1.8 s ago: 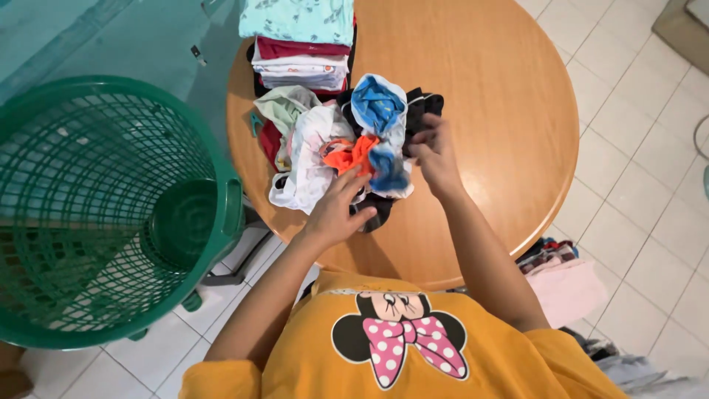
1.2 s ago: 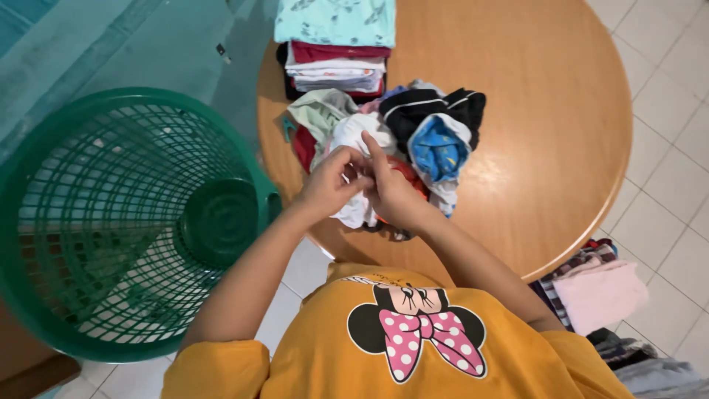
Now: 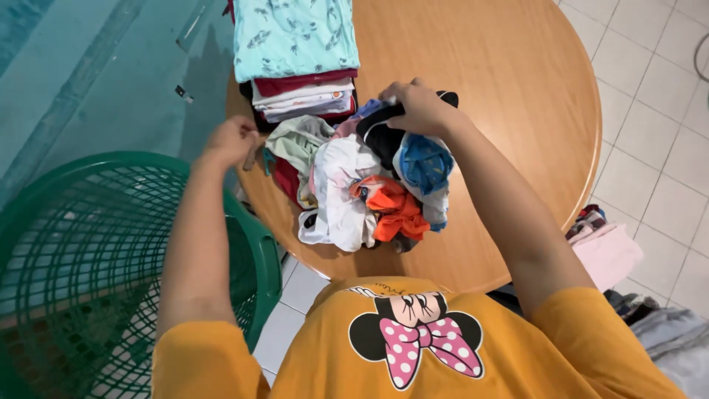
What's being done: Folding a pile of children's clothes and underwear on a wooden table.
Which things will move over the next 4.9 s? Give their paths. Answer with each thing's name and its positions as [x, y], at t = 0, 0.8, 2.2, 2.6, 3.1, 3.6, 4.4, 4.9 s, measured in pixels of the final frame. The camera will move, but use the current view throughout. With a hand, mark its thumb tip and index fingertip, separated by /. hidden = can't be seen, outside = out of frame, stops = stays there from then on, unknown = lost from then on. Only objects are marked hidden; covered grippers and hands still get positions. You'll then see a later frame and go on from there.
black briefs with white stripe: [397, 126] [516, 185] [514, 160] [516, 155] [552, 137] [507, 170] [491, 175] [482, 156]
blue boxers with yellow waistband: [425, 172] [425, 172] [425, 172] [425, 172] [425, 172] [423, 110] [387, 126] [387, 126]
left hand: [255, 135]/[250, 130] [511, 153]/[504, 127] [411, 111]/[413, 98] [409, 135]/[399, 119] [452, 88]/[462, 82] [407, 135]/[404, 111] [441, 242]/[451, 239] [434, 191]/[435, 193]
right hand: [391, 121]/[384, 96] [534, 134]/[538, 125] [614, 158]/[616, 149] [637, 176]/[648, 162] [558, 248]/[538, 229] [507, 215]/[506, 203] [518, 235]/[509, 226] [513, 184]/[510, 182]

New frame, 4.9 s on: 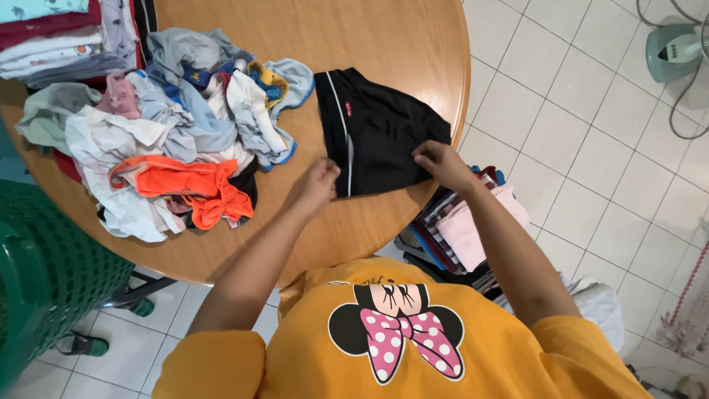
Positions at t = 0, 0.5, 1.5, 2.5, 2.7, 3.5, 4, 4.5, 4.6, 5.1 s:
black briefs with white stripe: [379, 135] [375, 143] [379, 168] [384, 181] [384, 176] [389, 145] [432, 88] [436, 82] stops
blue boxers with yellow waistband: [267, 104] [267, 104] [267, 104] [267, 104] [267, 104] [267, 104] [276, 107] [281, 117] [282, 120] [337, 188]
left hand: [339, 171]/[341, 174] [331, 169]/[322, 168] [333, 139]/[326, 129] [355, 189]/[356, 185] [362, 180]/[367, 183] [356, 164]/[354, 161] [296, 154]/[286, 139] [279, 144]/[266, 132] [287, 134]/[273, 127] [282, 149]/[281, 130]
right hand: [413, 161]/[412, 159] [404, 155]/[419, 154] [416, 134]/[417, 128] [377, 235]/[361, 230] [393, 214]/[377, 206] [374, 176]/[380, 149] [402, 122]/[408, 90] [401, 113]/[412, 80] [385, 115]/[393, 87] [345, 170]/[334, 139]

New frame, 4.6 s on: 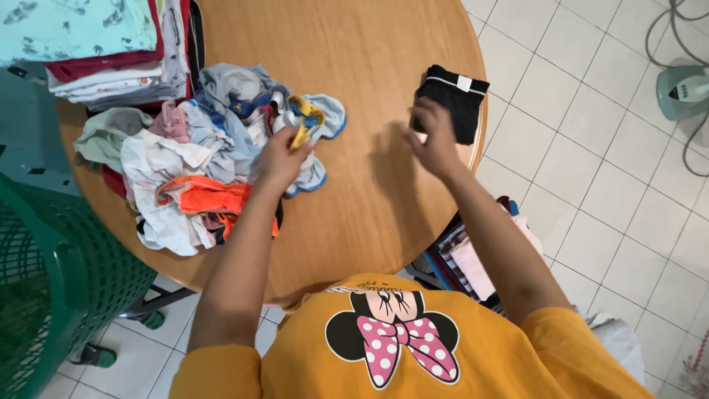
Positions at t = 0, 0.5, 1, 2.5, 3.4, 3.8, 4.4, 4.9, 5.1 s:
blue boxers with yellow waistband: [305, 135] [355, 201] [351, 155] [363, 180] [454, 152] [431, 181] [373, 192] stops
left hand: [309, 148]/[296, 142] [307, 160]/[308, 142] [283, 152]/[335, 135] [298, 178]/[292, 169] [388, 205]/[384, 202] [379, 254]/[380, 237] [333, 245]/[337, 243] [339, 209]/[335, 201] [331, 185]/[325, 174]
right hand: [403, 132]/[412, 107] [365, 181]/[356, 152] [356, 213]/[359, 201] [426, 190]/[429, 179] [544, 140]/[546, 132] [426, 88]/[426, 69] [413, 263]/[396, 248] [406, 188]/[403, 187] [410, 160]/[413, 155]

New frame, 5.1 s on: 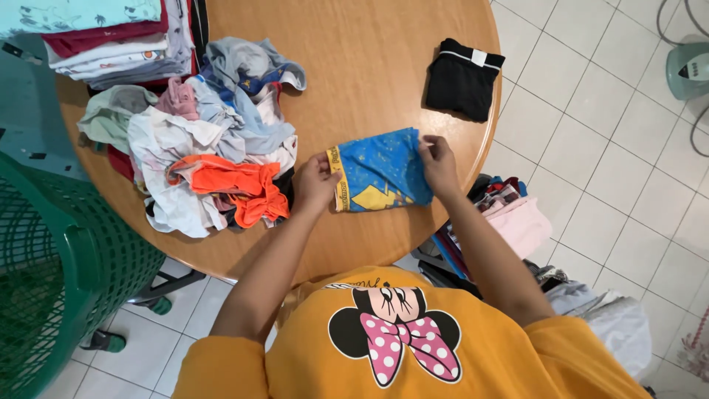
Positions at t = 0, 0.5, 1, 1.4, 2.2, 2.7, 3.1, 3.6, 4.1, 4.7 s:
blue boxers with yellow waistband: [380, 172] [379, 168] [391, 179] [377, 189] [382, 166] [385, 131] [386, 56] [388, 45] stops
gray Pikachu boxers: [254, 64] [254, 64] [254, 64] [254, 64] [254, 64] [254, 64] [269, 68] [313, 88] [378, 186] [381, 187]
left hand: [339, 169]/[333, 158] [351, 209]/[341, 156] [363, 201]/[362, 192] [354, 184]/[349, 189] [350, 167]/[343, 166] [297, 104]/[280, 79] [246, 72]/[231, 62] [304, 57]/[292, 53] [340, 166]/[338, 151] [354, 186]/[354, 171]
right hand: [420, 143]/[422, 138] [368, 194]/[364, 162] [389, 237]/[378, 222] [390, 220]/[386, 217] [413, 166]/[424, 151] [360, 178]/[364, 143] [362, 105]/[365, 69] [339, 124]/[352, 76] [426, 169]/[427, 161] [422, 182]/[425, 172]

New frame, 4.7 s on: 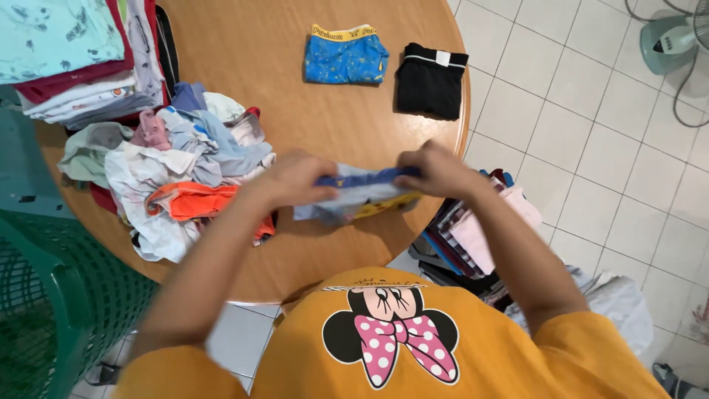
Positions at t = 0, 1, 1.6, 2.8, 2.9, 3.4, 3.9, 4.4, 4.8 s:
gray Pikachu boxers: [360, 194] [396, 139] [357, 170] [357, 173] [356, 179] [366, 194] [369, 171] [370, 170] [372, 118]
left hand: [333, 196]/[331, 181] [314, 95]/[317, 87] [347, 242]/[353, 202] [330, 187]/[332, 179] [352, 191]/[359, 184] [347, 188]/[357, 185] [325, 160]/[339, 174] [350, 181]/[332, 165] [347, 122]/[336, 113]
right hand: [400, 185]/[402, 175] [473, 152]/[488, 148] [365, 236]/[354, 224] [358, 210]/[347, 186] [353, 236]/[341, 207] [380, 239]/[362, 225] [407, 162]/[397, 164] [388, 177]/[409, 162] [394, 122]/[401, 110]

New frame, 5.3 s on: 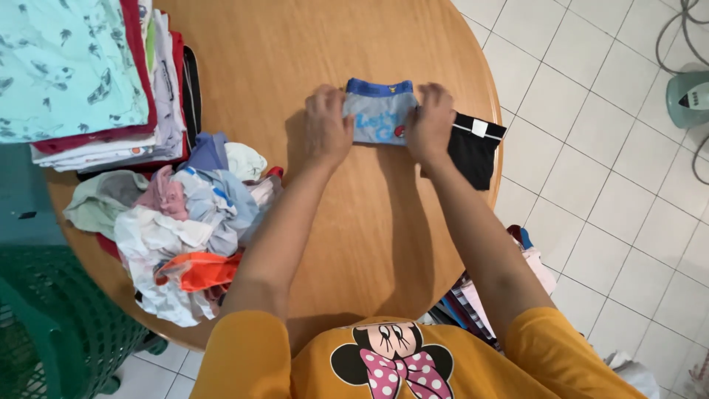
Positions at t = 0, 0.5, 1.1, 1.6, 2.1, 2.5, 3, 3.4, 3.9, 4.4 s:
gray Pikachu boxers: [380, 112] [380, 113] [359, 112] stops
white patterned boxers with red waistband: [267, 188] [267, 188] [236, 174] [186, 174] [244, 176] [379, 211] [354, 237] [362, 238] [360, 229] [345, 264]
pale blue garment: [222, 206] [222, 206] [222, 206] [170, 194] [167, 203] [156, 223] [164, 228] stops
left hand: [350, 118]/[338, 96] [365, 147]/[359, 115] [249, 253]/[239, 236] [218, 234]/[172, 201] [142, 199]/[144, 200] [111, 210]/[76, 215] [330, 234]/[327, 213] [339, 241]/[344, 227] [306, 213]/[355, 206] [305, 286]/[311, 283]
right hand: [412, 112]/[421, 87] [377, 129]/[390, 96] [240, 169]/[232, 160] [186, 120]/[186, 117] [324, 112]/[306, 88] [390, 182]/[391, 156] [378, 238]/[397, 222] [396, 225]/[406, 225] [389, 240]/[386, 229] [418, 270]/[427, 263]

